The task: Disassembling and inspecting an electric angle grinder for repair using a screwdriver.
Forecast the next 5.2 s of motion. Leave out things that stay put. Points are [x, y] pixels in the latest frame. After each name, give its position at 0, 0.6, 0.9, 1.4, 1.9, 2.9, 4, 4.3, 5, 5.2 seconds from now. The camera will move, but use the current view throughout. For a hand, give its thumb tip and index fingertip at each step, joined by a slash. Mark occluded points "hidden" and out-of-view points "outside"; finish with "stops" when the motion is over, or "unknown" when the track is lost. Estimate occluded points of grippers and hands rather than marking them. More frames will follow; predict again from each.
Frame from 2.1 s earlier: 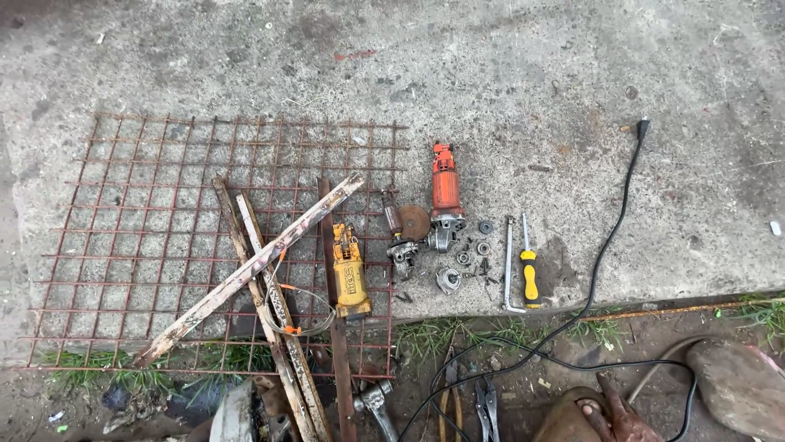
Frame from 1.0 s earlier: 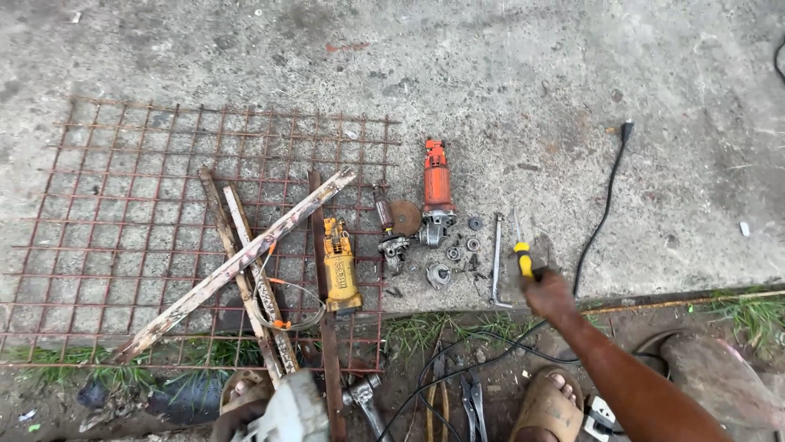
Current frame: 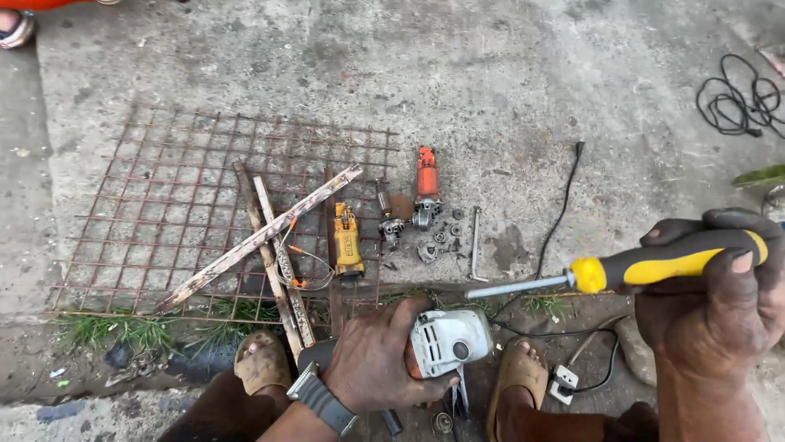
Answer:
yellow and black screwdriver: [638, 268] [587, 282] [580, 281] [578, 288] [564, 286] [550, 285] [541, 286] [538, 291] stops
orange and black angle grinder with silver head: [423, 349] [421, 353] [421, 352] [421, 355] [420, 356] [413, 352] stops
left hand: [444, 379]/[422, 307] [448, 388]/[430, 302] [449, 389]/[432, 304] [448, 391]/[432, 306] [442, 389]/[429, 307] [437, 386]/[422, 305] [434, 388]/[417, 309] stops
right hand: [742, 258]/[728, 224] [661, 260]/[656, 228] [650, 257]/[648, 225] [630, 273]/[660, 224] [624, 280]/[633, 224] [609, 289]/[614, 212] [600, 289]/[612, 217] [579, 280]/[601, 228] [573, 277]/[605, 235] [574, 293]/[601, 219]

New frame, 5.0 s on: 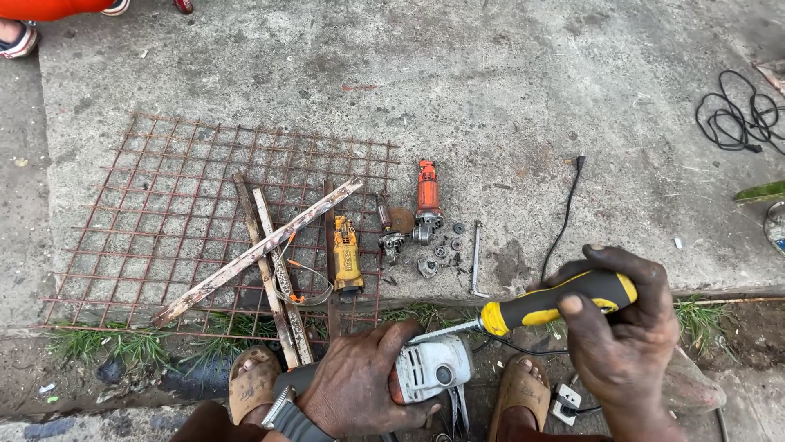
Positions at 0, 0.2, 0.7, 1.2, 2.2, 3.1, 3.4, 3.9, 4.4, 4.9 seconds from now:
yellow and black screwdriver: [535, 308] [530, 310] [525, 307] [636, 273] [557, 289] [559, 299] [554, 294] [557, 293] [556, 296] [565, 309]
orange and black angle grinder with silver head: [404, 374] [402, 375] [401, 372] [379, 343] [383, 353] [386, 365] stops
left hand: [427, 411]/[414, 331] [424, 411]/[412, 331] [425, 410]/[411, 329] [408, 360]/[394, 289] [405, 364]/[405, 306] [406, 379]/[414, 319] stops
right hand: [569, 302]/[600, 259] [570, 319]/[596, 243] [556, 306]/[593, 258] [706, 255]/[738, 208] [606, 270]/[624, 217] [610, 282]/[619, 224] [603, 272]/[608, 217] [609, 268]/[616, 215] [606, 274]/[614, 221] [621, 314]/[627, 230]

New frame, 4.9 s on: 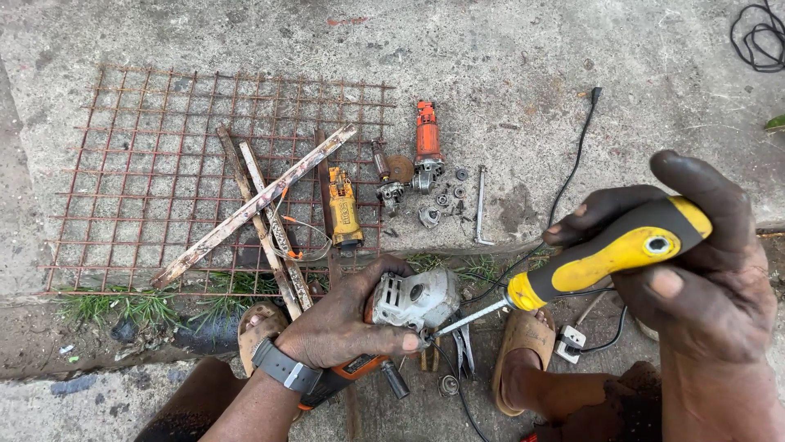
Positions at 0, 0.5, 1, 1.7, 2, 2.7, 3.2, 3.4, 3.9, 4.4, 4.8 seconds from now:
yellow and black screwdriver: [583, 268] [568, 261] [563, 263] [556, 265] [551, 270] [558, 262] [557, 261] [552, 257] [549, 259] [542, 264] [559, 359]
orange and black angle grinder with silver head: [386, 324] [386, 317] [381, 313] [377, 310] [380, 317] [378, 311] [374, 305] [375, 305] [373, 303] [376, 306] [385, 335]
left hand: [409, 343]/[410, 273] [413, 342]/[408, 270] [410, 343]/[403, 270] [406, 340]/[399, 269] [408, 346]/[403, 275] [408, 346]/[401, 269] [406, 339]/[396, 264] [406, 340]/[398, 265] [408, 340]/[396, 268] [408, 343]/[393, 263] [407, 384]/[411, 298]
right hand: [651, 271]/[668, 171] [641, 248]/[645, 168] [613, 251]/[631, 182] [629, 266]/[635, 157] [612, 265]/[622, 170] [598, 241]/[626, 175] [618, 254]/[636, 163] [596, 245]/[626, 177] [580, 235]/[621, 184] [571, 270]/[612, 198] [604, 375]/[589, 332]

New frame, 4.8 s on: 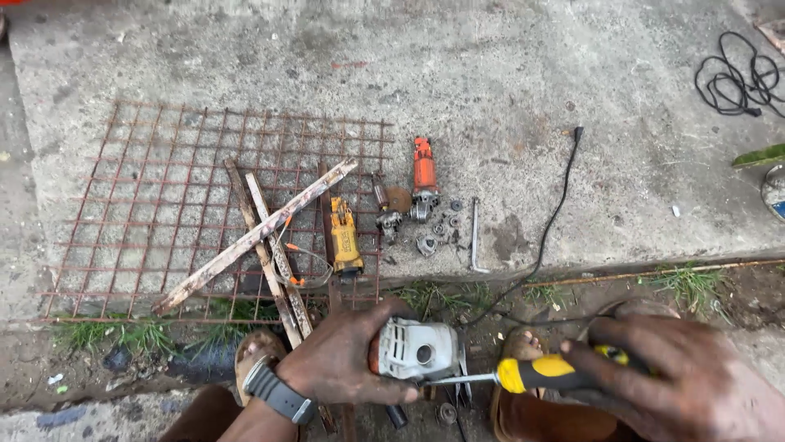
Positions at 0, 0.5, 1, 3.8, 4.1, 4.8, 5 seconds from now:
yellow and black screwdriver: [549, 373] outside [564, 267] [507, 238] stops
orange and black angle grinder with silver head: [386, 351] [390, 402] [339, 340] hidden [351, 327] [406, 343] [406, 340]
small dark screw: hidden hidden hidden [399, 271] [413, 253] [461, 316] [452, 319]
left hand: [408, 398]/[410, 317] outside/[417, 363] [366, 346]/[347, 272] unknown
right hand: [591, 387]/[575, 345] outside/[608, 421] [585, 281]/[613, 266] [405, 276]/[407, 272] [423, 260]/[419, 254] [479, 319]/[481, 306] [471, 325]/[473, 312]

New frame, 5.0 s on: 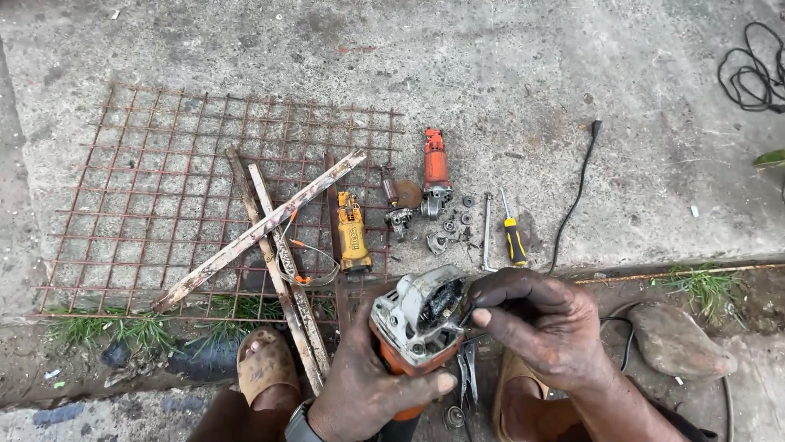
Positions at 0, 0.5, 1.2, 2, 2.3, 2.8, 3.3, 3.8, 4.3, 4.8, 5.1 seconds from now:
orange and black angle grinder with silver head: [415, 339] [410, 336] [412, 338] [412, 339] [415, 340] [411, 338] [403, 337] [403, 337] [395, 332] [286, 338] [320, 336]
small dark screw: [464, 318] [465, 330] hidden hidden hidden hidden hidden hidden hidden [406, 260] [396, 253]
left hand: [447, 385]/[412, 290] [442, 382]/[406, 287] [443, 384]/[413, 294] [442, 382]/[408, 289] [441, 381]/[407, 290] [437, 378]/[404, 290] [429, 378]/[397, 291] [427, 377]/[394, 289] [420, 369]/[389, 283] [326, 355]/[302, 320] [372, 356]/[331, 302]
right hand: [483, 325]/[487, 311] [484, 334]/[487, 321] [480, 342]/[482, 329] [475, 329]/[474, 320] [470, 328]/[478, 327] [460, 325]/[478, 327] [456, 329]/[466, 322] [456, 325]/[463, 321] [444, 318]/[460, 327] [419, 274]/[416, 262] [407, 265]/[407, 261]

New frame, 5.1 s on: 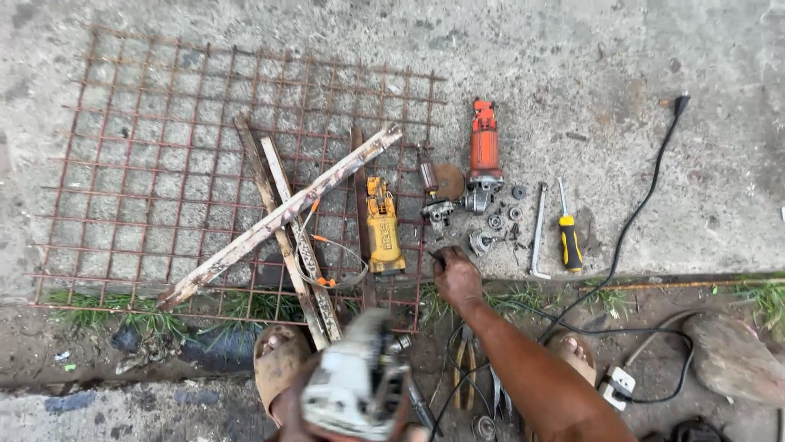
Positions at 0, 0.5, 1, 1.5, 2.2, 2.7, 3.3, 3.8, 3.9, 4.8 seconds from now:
orange and black angle grinder with silver head: [353, 393] outside outside outside outside outside outside outside outside [421, 373]
left hand: [415, 422]/[366, 348] outside/[495, 387] outside/[536, 392] outside/[536, 397] outside/[532, 387] outside/[514, 362] outside/[502, 350] outside/[518, 358] outside/[526, 363] [395, 329]/[397, 333]
right hand: [440, 266]/[440, 261] outside/[613, 431] outside outside outside outside outside outside/[528, 386] outside/[498, 396] [515, 343]/[510, 319]

